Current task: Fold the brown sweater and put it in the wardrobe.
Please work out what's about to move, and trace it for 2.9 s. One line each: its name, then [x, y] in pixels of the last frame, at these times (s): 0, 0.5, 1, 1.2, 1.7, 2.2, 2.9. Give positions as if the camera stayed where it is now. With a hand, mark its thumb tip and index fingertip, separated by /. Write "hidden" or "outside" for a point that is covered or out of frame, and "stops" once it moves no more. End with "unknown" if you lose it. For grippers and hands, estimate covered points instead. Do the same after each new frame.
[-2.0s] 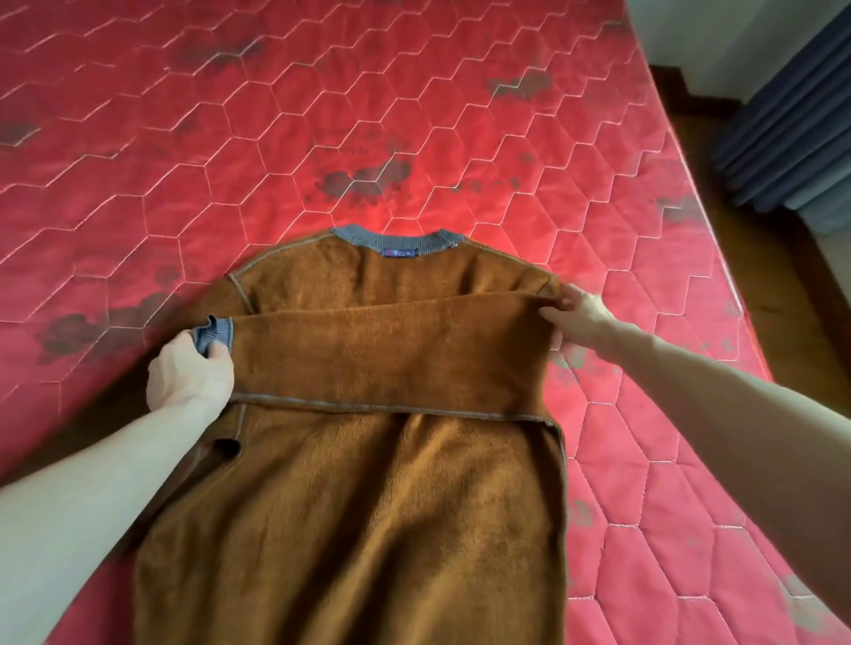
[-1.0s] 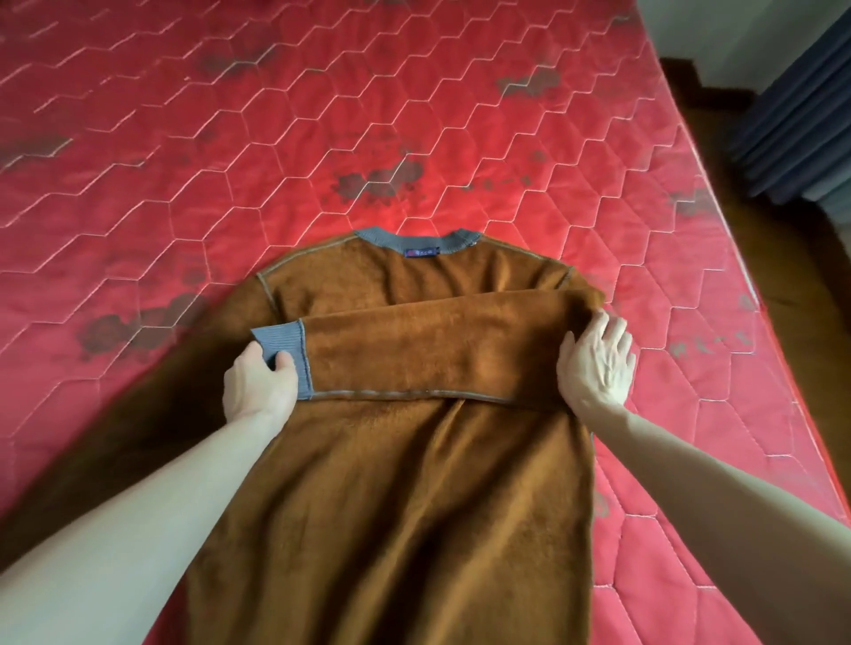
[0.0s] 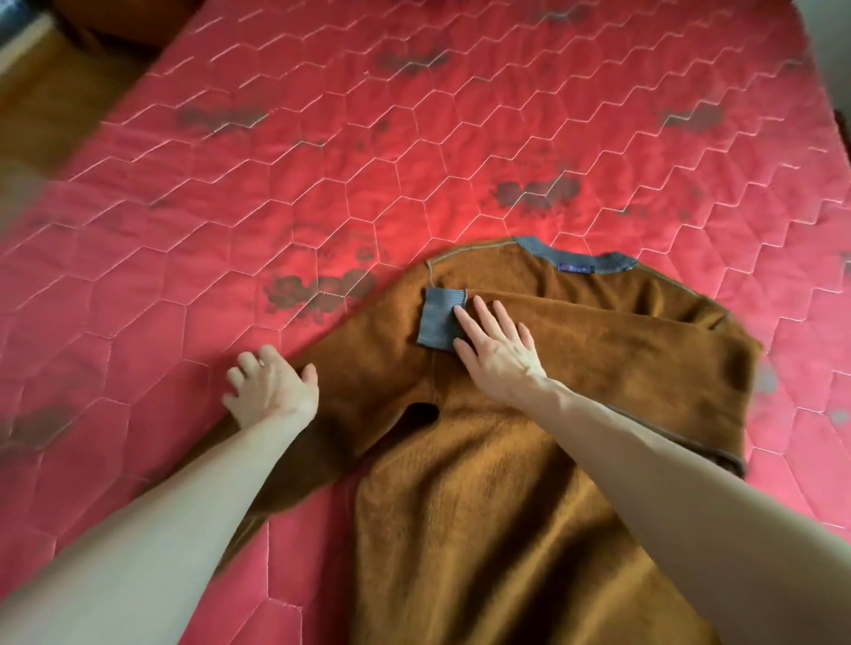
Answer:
brown sweater: [545, 459] [531, 453] [499, 454] [481, 448] [467, 453] [526, 455] [537, 468]
left hand: [309, 361]/[276, 357] [207, 359]/[199, 368] [144, 411]/[128, 419] [83, 353]/[86, 349] [130, 332]/[128, 341] [284, 223]/[301, 238] [435, 332]/[393, 324]
right hand: [458, 340]/[461, 304] [421, 352]/[438, 316] [349, 385]/[373, 348] [372, 358]/[383, 327] [140, 475]/[140, 353] [360, 265]/[382, 263] [726, 391]/[733, 387]

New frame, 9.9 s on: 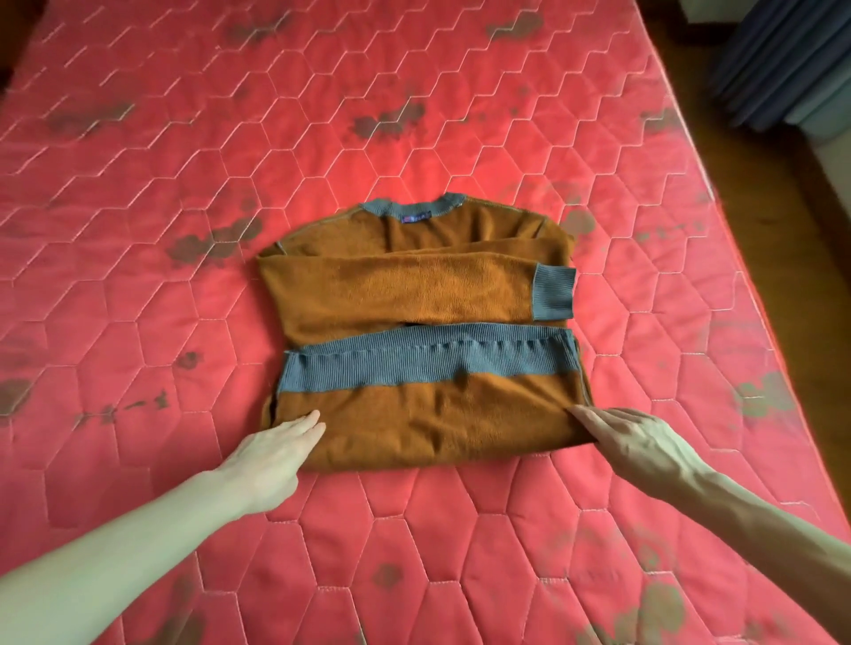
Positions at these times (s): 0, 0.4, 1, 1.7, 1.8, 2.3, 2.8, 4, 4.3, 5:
brown sweater: hidden hidden [423, 370] [424, 341] [423, 340] [425, 337] [425, 337] [423, 336] [364, 325] [321, 340]

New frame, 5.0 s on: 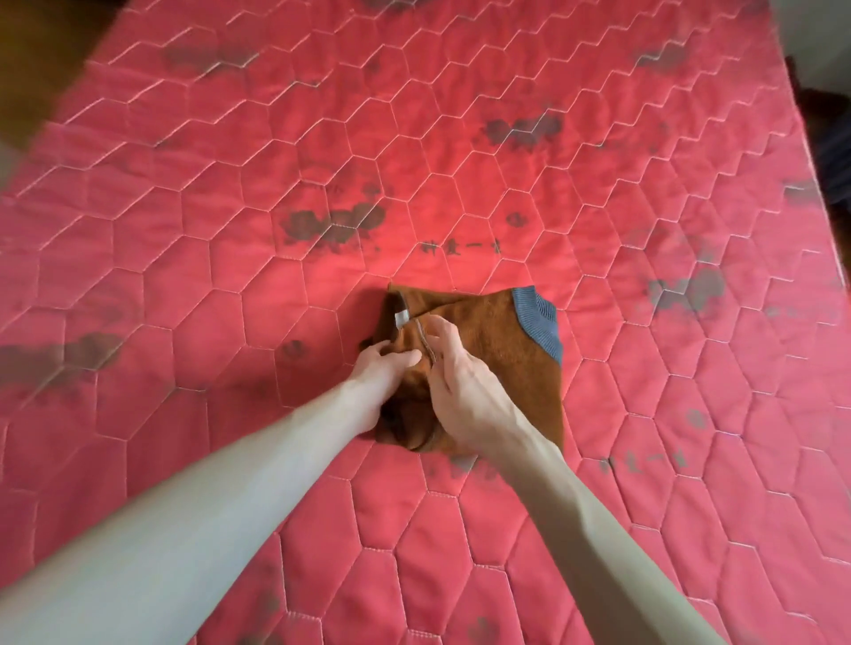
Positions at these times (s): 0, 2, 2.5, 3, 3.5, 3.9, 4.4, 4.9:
brown sweater: [472, 370] [540, 374] hidden hidden hidden hidden hidden hidden
left hand: [423, 355]/[416, 351] [450, 318]/[427, 291] unknown
right hand: [443, 366]/[432, 328] [627, 363]/[605, 347] unknown

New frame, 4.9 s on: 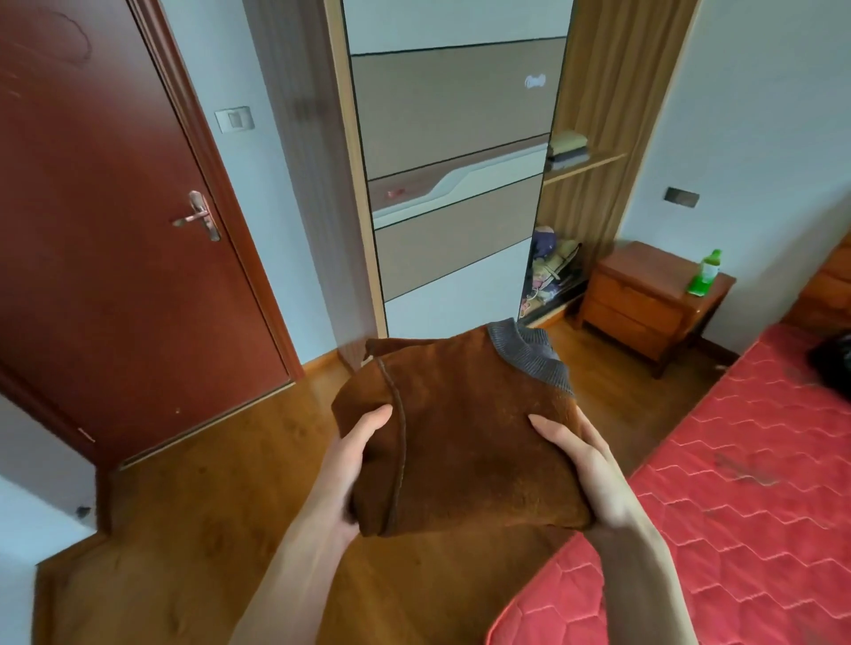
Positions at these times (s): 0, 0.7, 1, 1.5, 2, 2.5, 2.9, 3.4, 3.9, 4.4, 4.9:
brown sweater: [463, 432] [468, 288] [484, 263] [553, 248] [621, 205] [630, 175] [637, 151] [645, 140] [643, 131] [608, 113] [579, 110]
left hand: [390, 404]/[387, 415] [428, 260]/[430, 275] [451, 235]/[459, 249] [526, 221]/[533, 233] [593, 181]/[593, 196] [608, 154]/[606, 168] [613, 139]/[617, 145] [626, 129]/[620, 142] [627, 127]/[606, 139] [604, 109]/[579, 121] [574, 108]/[551, 113]
right hand: [533, 418]/[531, 397] [506, 273]/[519, 274] [516, 248]/[530, 252] [583, 235]/[592, 241] [655, 185]/[663, 193] [660, 160]/[666, 166] [665, 136]/[672, 142] [670, 125]/[676, 128] [667, 113]/[663, 119] [623, 103]/[621, 102] [594, 97]/[587, 103]

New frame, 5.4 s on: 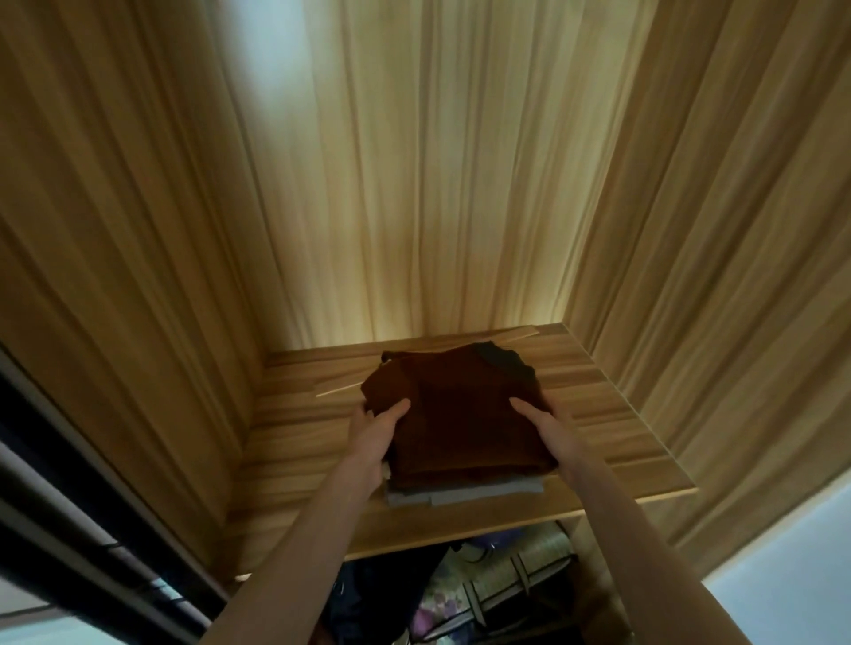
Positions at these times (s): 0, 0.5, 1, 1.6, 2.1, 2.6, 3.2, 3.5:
striped sliding wardrobe door: [20, 605] [20, 605] [20, 605] [20, 605] [20, 605] outside outside outside
left hand: [411, 397]/[386, 394] [450, 398]/[423, 370] [445, 409]/[423, 381] [262, 442]/[258, 395] outside outside outside outside
right hand: [508, 397]/[518, 395] [479, 388]/[492, 364] [484, 398]/[496, 373] [345, 417]/[370, 368] outside outside outside outside

